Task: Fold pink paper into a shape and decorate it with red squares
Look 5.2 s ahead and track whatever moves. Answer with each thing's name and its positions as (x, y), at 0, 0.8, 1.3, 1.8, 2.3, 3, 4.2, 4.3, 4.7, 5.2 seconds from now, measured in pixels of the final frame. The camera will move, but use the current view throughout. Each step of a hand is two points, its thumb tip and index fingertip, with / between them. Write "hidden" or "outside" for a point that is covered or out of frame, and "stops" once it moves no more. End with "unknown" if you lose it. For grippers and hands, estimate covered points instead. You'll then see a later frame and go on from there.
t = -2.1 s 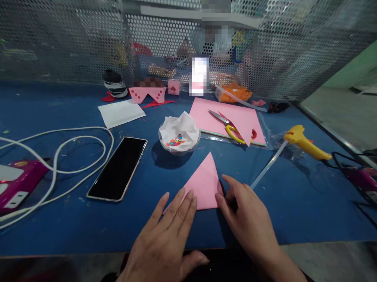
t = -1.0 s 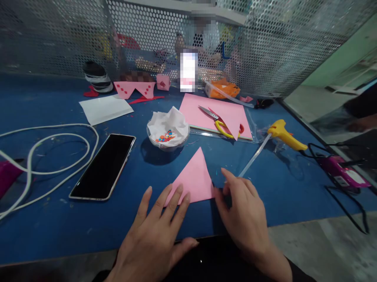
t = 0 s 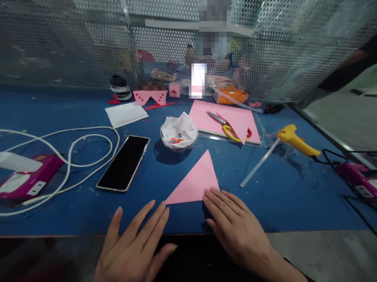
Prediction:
folded pink paper triangle: (197, 183) (197, 183) (197, 183) (210, 178) (208, 163) (242, 166) (235, 176) (235, 176) (233, 176) (232, 179)
left hand: (168, 235)/(170, 212) (180, 149)/(180, 142) (184, 153)/(186, 143) (188, 178)/(192, 177) (189, 152)/(185, 169) (169, 148)/(171, 140) (177, 154)/(168, 131) (176, 152)/(169, 131) stops
right hand: (210, 214)/(202, 199) (210, 198)/(200, 194) (210, 198)/(200, 193) (230, 167)/(220, 164) (232, 162)/(233, 173) (258, 174)/(248, 180) (253, 191)/(243, 188) (253, 191)/(243, 189) (252, 190)/(241, 186) (254, 192)/(241, 191)

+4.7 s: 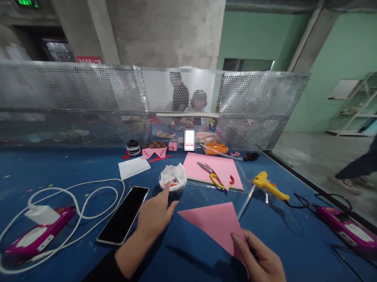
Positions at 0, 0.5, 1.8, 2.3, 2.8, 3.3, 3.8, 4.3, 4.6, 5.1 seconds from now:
folded pink paper triangle: (218, 223) (216, 226) (189, 231) (190, 231) (194, 228) (194, 225) (190, 221) (192, 215) (191, 215) (198, 224)
scissors with red and yellow handles: (213, 175) (213, 175) (213, 175) (213, 175) (213, 175) (213, 175) (213, 175) (215, 173) (218, 170) (250, 198)
left hand: (174, 201)/(170, 184) (172, 200)/(169, 183) (189, 205)/(187, 210) (191, 202)/(188, 209) (195, 211)/(193, 215) (194, 212)/(191, 215) (197, 213)/(195, 213) (193, 208)/(191, 208) (192, 207)/(192, 209) (196, 214)/(194, 215)
right hand: (232, 237)/(228, 235) (233, 238)/(227, 240) (222, 233)/(220, 247) (224, 231)/(225, 246) (225, 229)/(224, 242) (229, 220)/(225, 219) (217, 215)/(220, 227) (215, 175)/(216, 171) (219, 171)/(221, 165) (242, 212)/(242, 193)

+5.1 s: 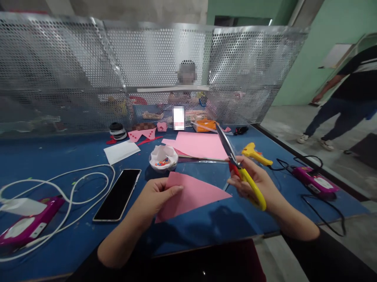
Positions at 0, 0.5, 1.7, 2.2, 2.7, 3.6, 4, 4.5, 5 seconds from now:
folded pink paper triangle: (188, 195) (192, 183) (160, 198) (155, 201) (156, 202) (157, 202) stops
scissors with red and yellow handles: (237, 166) (218, 180) (230, 196) (219, 216) (217, 217) stops
left hand: (185, 187)/(184, 189) (183, 195)/(191, 180) (170, 194)/(168, 195) (170, 198)/(165, 194) (171, 198)/(167, 197) (172, 199)/(166, 197) (172, 199)/(166, 196) (173, 199)/(168, 198) (173, 201)/(170, 199)
right hand: (228, 180)/(229, 163) (205, 195)/(210, 177) (221, 209)/(216, 182) (210, 238)/(205, 198) (208, 242)/(204, 198) (209, 242)/(204, 203) (210, 240)/(205, 204) (209, 237)/(205, 206) (207, 239)/(203, 203)

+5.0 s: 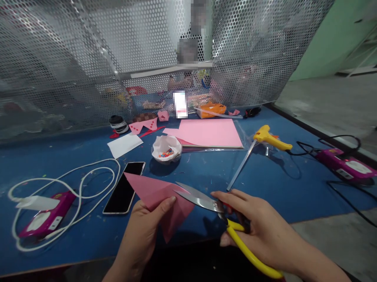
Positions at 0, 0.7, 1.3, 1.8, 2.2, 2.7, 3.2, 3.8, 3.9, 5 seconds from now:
folded pink paper triangle: (162, 197) (166, 198) (164, 197) (180, 232) (181, 231) (181, 231) (181, 220) (188, 229) stops
scissors with red and yellow handles: (226, 215) (225, 216) (227, 212) (213, 197) (208, 202) (200, 202) (234, 213) (229, 224) (228, 223) (227, 228)
left hand: (176, 197)/(173, 193) (177, 197)/(174, 192) (175, 192)/(174, 191) (197, 217)/(200, 218) unknown
right hand: (216, 236)/(210, 196) (216, 235)/(211, 197) (218, 228)/(214, 192) (205, 207)/(200, 165) (199, 212)/(190, 172) (192, 209)/(185, 179) (225, 232)/(213, 194) (219, 246)/(209, 199) (218, 245)/(208, 199) (217, 246)/(208, 204)

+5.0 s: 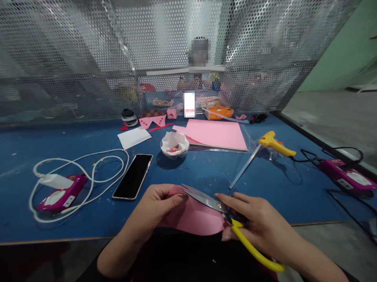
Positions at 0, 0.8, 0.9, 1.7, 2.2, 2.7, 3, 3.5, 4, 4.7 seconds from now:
folded pink paper triangle: (193, 215) (190, 212) (189, 212) (142, 195) (148, 186) (136, 190) (131, 197) (158, 197) (194, 187) (193, 180)
scissors with red and yellow handles: (230, 216) (232, 209) (237, 203) (226, 139) (228, 141) stops
left hand: (189, 194)/(187, 206) (192, 193)/(191, 200) (187, 191)/(185, 197) (140, 187)/(138, 181) (143, 181)/(142, 176) (130, 187)/(132, 179) (128, 193)/(129, 184) (146, 186)/(150, 180) (181, 183)/(177, 173) (215, 210)/(203, 180)
right hand: (220, 231)/(212, 196) (221, 222)/(216, 196) (226, 211)/(224, 188) (223, 137)/(226, 136) (171, 196)/(173, 174) (201, 274)/(179, 229) (169, 230)/(161, 196) (186, 180)/(180, 174) (202, 180)/(207, 191) (198, 177)/(207, 194)

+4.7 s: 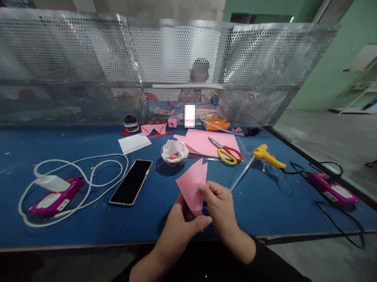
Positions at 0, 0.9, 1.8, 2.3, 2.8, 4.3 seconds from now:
folded pink paper triangle: (193, 186) (183, 191) (201, 170) (193, 209) (202, 204) (190, 190)
left hand: (213, 215)/(202, 187) (187, 195)/(183, 184) (179, 174)/(192, 181) (206, 177)/(196, 181) (204, 177)/(198, 178) (183, 208)/(185, 211)
right hand: (198, 183)/(206, 201) (212, 178)/(213, 192) (229, 182)/(224, 176) (237, 213)/(224, 208) (230, 203)/(213, 196) (200, 204)/(196, 203)

